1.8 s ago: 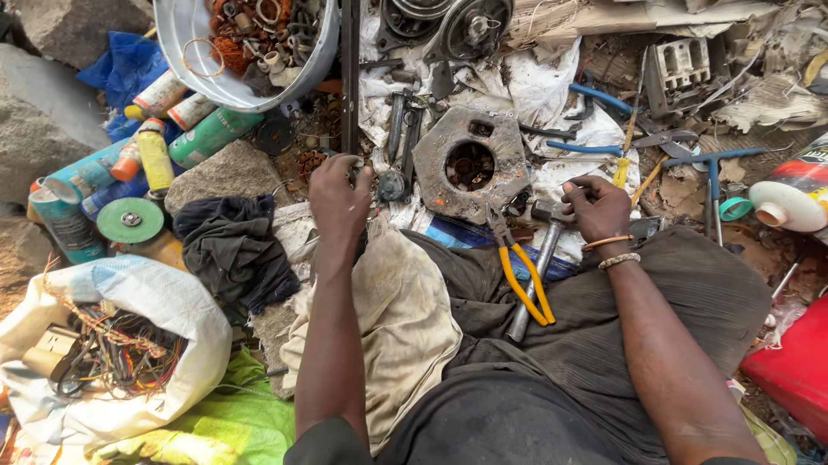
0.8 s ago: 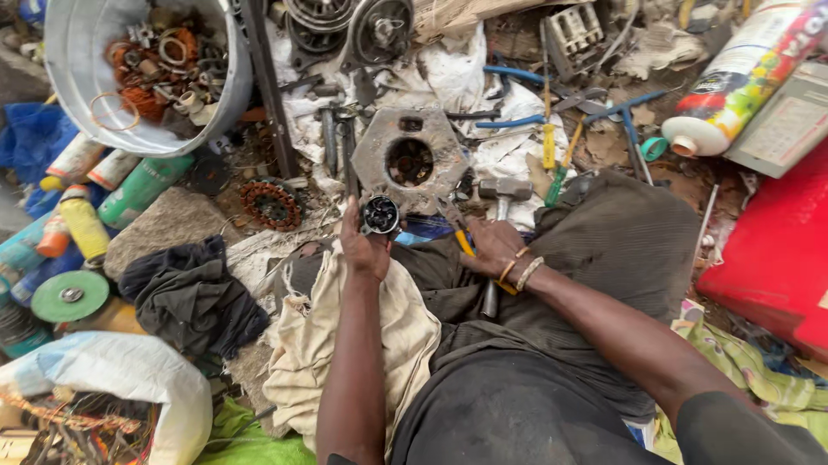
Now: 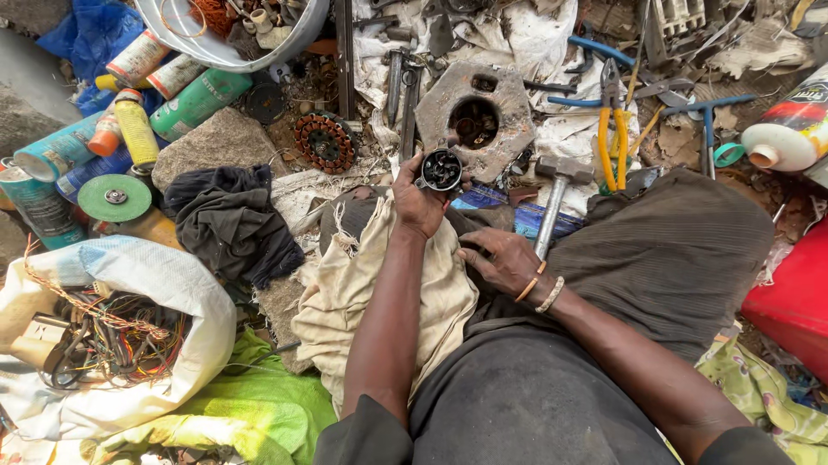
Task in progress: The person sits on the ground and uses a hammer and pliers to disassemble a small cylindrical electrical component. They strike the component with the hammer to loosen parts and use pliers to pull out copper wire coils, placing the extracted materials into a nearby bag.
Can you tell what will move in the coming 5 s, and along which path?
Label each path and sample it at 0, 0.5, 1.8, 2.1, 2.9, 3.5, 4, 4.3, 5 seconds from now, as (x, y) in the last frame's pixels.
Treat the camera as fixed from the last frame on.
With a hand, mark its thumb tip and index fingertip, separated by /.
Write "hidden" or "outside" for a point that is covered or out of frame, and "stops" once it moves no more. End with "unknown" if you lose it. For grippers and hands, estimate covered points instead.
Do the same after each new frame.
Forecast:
small round black and silver component: (440, 169) (441, 165) (450, 157) (457, 152) stops
small silvery metal piece: hidden hidden hidden hidden hidden (787, 103) (637, 188) (559, 230) (526, 206)
left hand: (417, 154)/(452, 141) (418, 150)/(446, 145) (427, 140)/(453, 132) (431, 137)/(458, 130) (432, 139)/(451, 138) (439, 142)/(454, 139) (457, 140)/(460, 136) (456, 142)/(439, 134) (462, 146)/(444, 123)
right hand: (462, 257)/(465, 239) (493, 251)/(496, 243) (685, 91)/(689, 92) (770, 121)/(778, 112) (752, 133)/(754, 131) (801, 117)/(819, 109) (648, 193)/(666, 179) (574, 231)/(585, 218) (539, 209)/(549, 195)

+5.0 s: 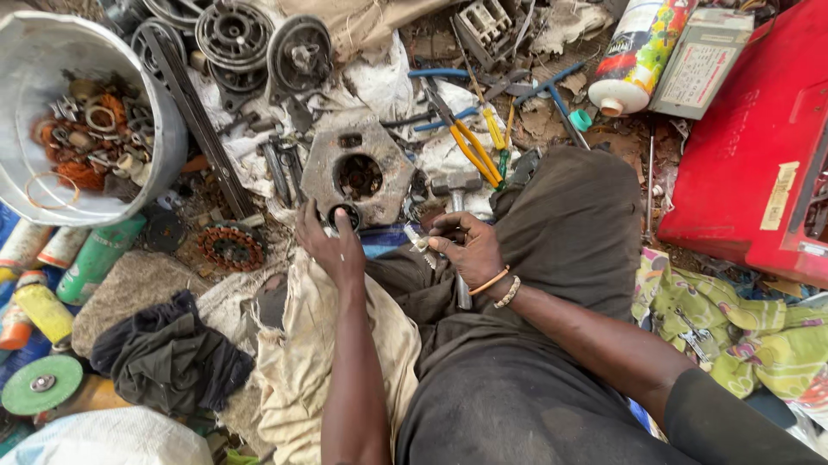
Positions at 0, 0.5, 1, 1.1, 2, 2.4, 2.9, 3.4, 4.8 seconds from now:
yellow-handled pliers: (463, 134) (463, 134) (470, 127) (480, 123) (442, 302) (444, 296) (447, 282) (461, 296) (458, 269)
small silvery metal piece: (419, 242) (405, 255) (392, 268) (385, 268) (354, 243) (363, 247) (391, 257) (420, 251) (394, 235)
left hand: (343, 212)/(319, 198) (362, 247)/(370, 235) (370, 256)/(381, 241) (363, 251)/(378, 243) (330, 238)/(355, 223) (345, 242)/(371, 229) (370, 234)/(386, 233) (408, 229)/(429, 242) (387, 236)/(381, 218)
right hand: (431, 240)/(435, 224) (436, 192)/(446, 169) (476, 157)/(479, 144) (479, 150)/(483, 137) (450, 325)/(433, 304) (447, 320)/(437, 284) (446, 298)/(450, 297) (466, 302)/(462, 319) (455, 280)/(463, 292)

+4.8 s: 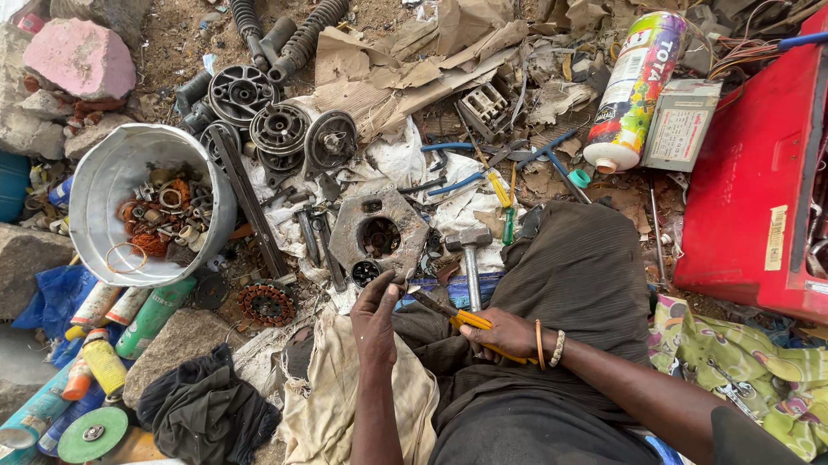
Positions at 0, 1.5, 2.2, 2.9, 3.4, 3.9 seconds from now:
yellow-handled pliers: (466, 320) (459, 312) (485, 241) stops
small silvery metal piece: (402, 287) (402, 270) (430, 270) (427, 269) (348, 322) (324, 314)
left hand: (396, 287)/(391, 272) (388, 264)/(386, 257) (415, 278)/(416, 269) (409, 278)/(409, 266) (330, 334)/(331, 324) (305, 330)/(302, 316)
right hand: (461, 329)/(471, 343) (456, 317)/(454, 333) (435, 285)/(433, 276) (436, 275)/(432, 274) (387, 309)/(401, 307) (327, 292)/(313, 309)

